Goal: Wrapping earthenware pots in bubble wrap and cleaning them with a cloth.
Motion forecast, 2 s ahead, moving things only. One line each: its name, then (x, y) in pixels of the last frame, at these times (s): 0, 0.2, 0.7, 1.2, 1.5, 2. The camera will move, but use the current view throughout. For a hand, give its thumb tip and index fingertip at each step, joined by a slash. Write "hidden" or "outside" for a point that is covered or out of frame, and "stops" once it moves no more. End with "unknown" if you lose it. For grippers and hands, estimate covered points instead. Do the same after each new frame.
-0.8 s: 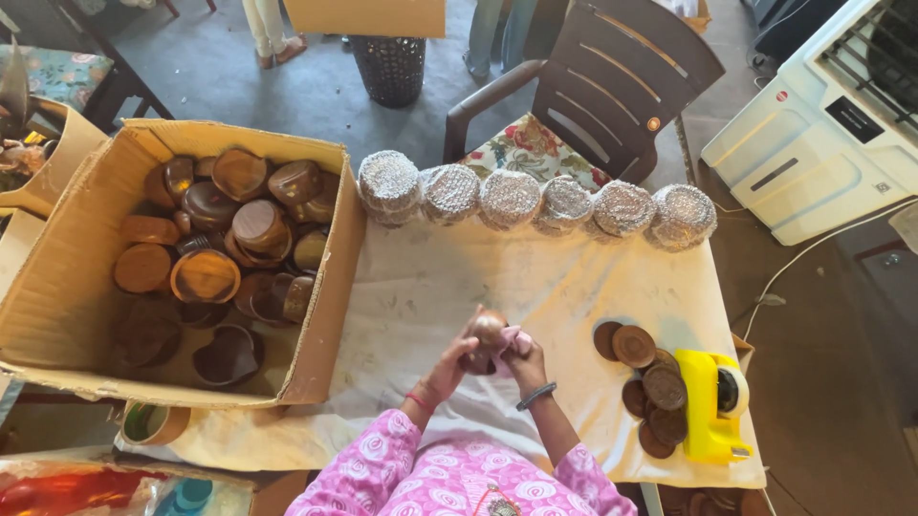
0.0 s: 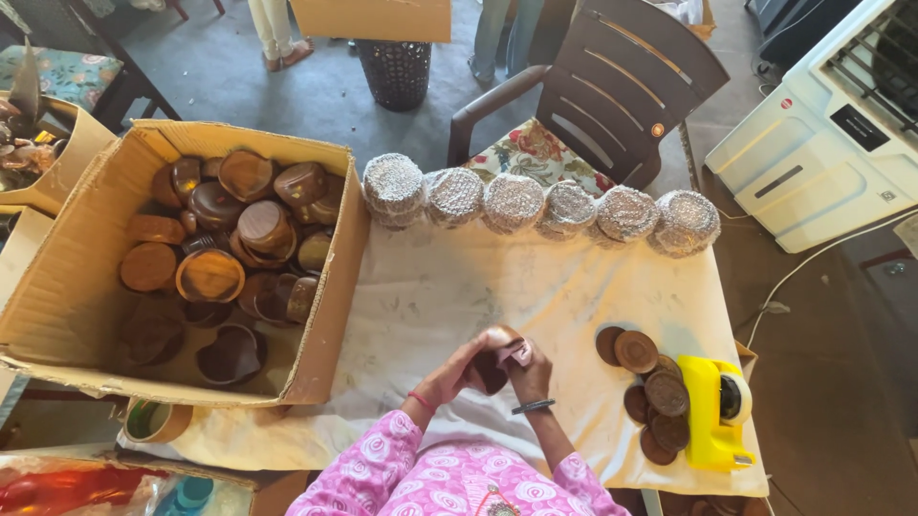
small brown earthenware pot: (492, 360) (492, 360) (488, 351) (489, 358) (475, 351) (482, 366)
pink cleaning cloth: (514, 351) (512, 344) (498, 358) (480, 389) (495, 371) (503, 340)
left hand: (482, 340)/(500, 340) (482, 338)/(500, 343) (477, 335)/(497, 335) (488, 343)/(499, 339) (469, 328)/(487, 325) (474, 340)/(490, 340)
right hand: (501, 353)/(513, 344) (507, 346)/(514, 328) (486, 358)/(491, 349) (476, 385)/(473, 371) (486, 375)/(486, 372) (494, 345)/(492, 324)

